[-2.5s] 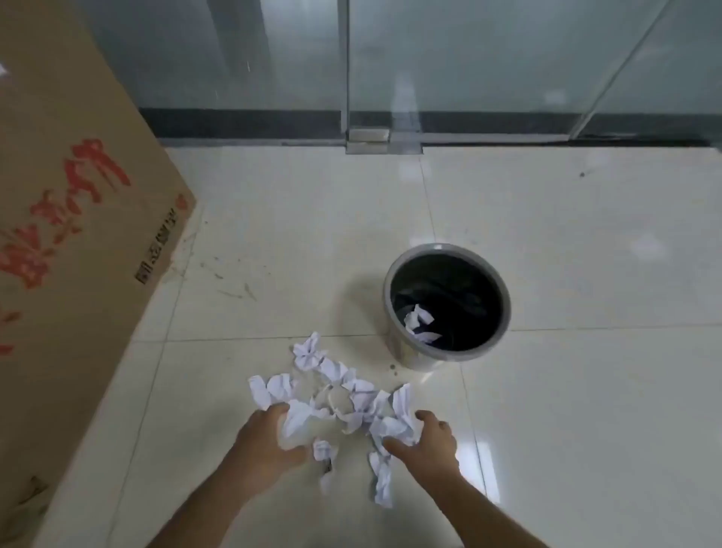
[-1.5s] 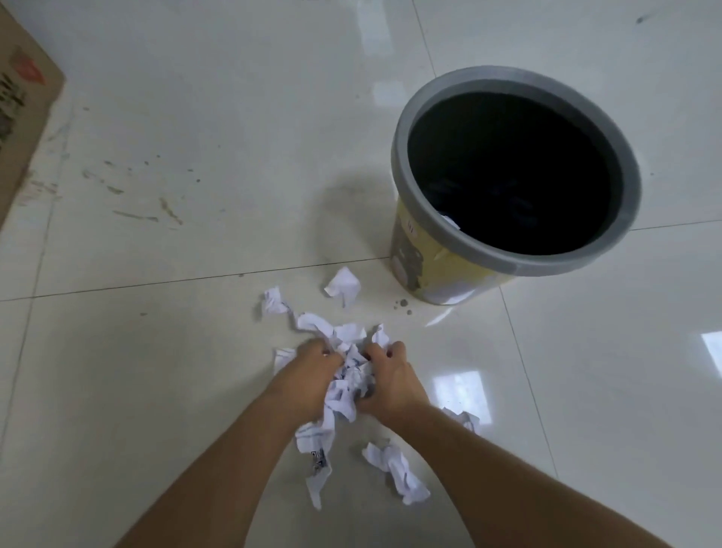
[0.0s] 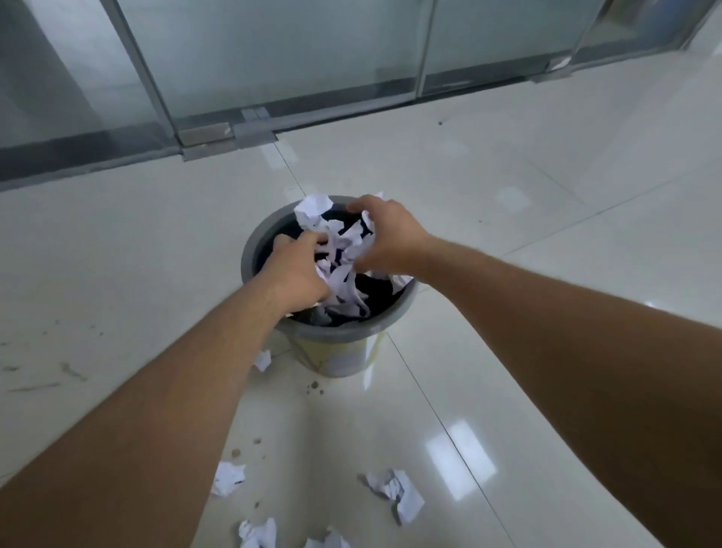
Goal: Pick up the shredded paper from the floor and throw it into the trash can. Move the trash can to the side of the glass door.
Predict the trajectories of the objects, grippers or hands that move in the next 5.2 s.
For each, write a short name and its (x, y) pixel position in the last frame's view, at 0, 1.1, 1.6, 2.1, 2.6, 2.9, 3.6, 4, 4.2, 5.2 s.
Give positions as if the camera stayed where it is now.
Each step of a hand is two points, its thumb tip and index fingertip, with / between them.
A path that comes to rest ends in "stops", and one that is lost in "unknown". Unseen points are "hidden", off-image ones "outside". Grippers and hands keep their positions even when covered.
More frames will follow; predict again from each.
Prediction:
yellow trash can with gray rim: (332, 288) (332, 288) (332, 288) (332, 288) (332, 288) (332, 288) (332, 288) (332, 288) (332, 288) outside
large bunch of white paper scraps: (342, 254) (324, 313) (324, 313) (324, 313) (324, 313) (324, 313) (324, 313) hidden hidden hidden
small bunch of white paper scraps: (329, 520) (329, 545) (267, 547) (266, 538) (221, 401) (216, 233) (330, 217) (334, 287) hidden hidden
left hand: (326, 290)/(325, 240) (289, 388)/(285, 354) outside/(192, 495) outside/(276, 515) (226, 441)/(215, 407) (231, 283)/(209, 240) (325, 259)/(316, 197) (274, 245)/(247, 212) (251, 259)/(218, 242) unknown
right hand: (357, 267)/(351, 208) (331, 533)/(359, 474) outside/(296, 504) outside/(261, 508) (230, 426)/(226, 390) (221, 279)/(225, 227) (330, 266)/(336, 198) (356, 226)/(384, 169) (401, 240)/(431, 209) outside

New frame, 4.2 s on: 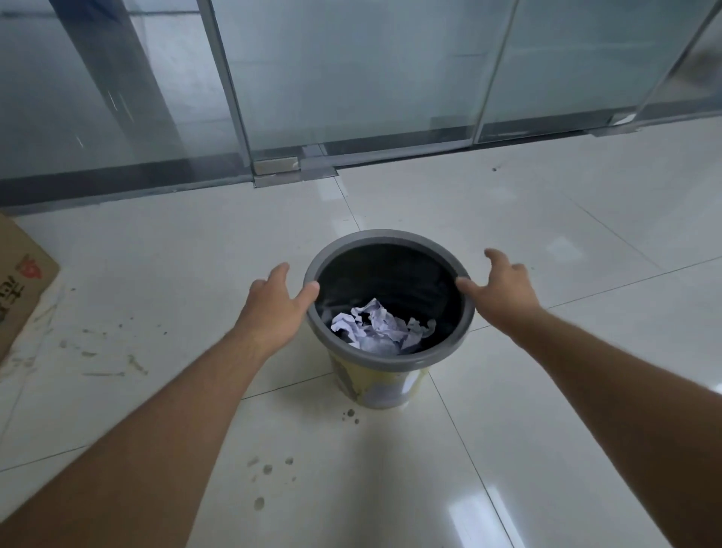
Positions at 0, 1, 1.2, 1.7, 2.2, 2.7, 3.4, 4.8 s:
yellow trash can with gray rim: (387, 316) outside hidden hidden hidden hidden hidden outside
left hand: (316, 281)/(287, 262) outside unknown
right hand: (457, 278)/(489, 251) outside unknown

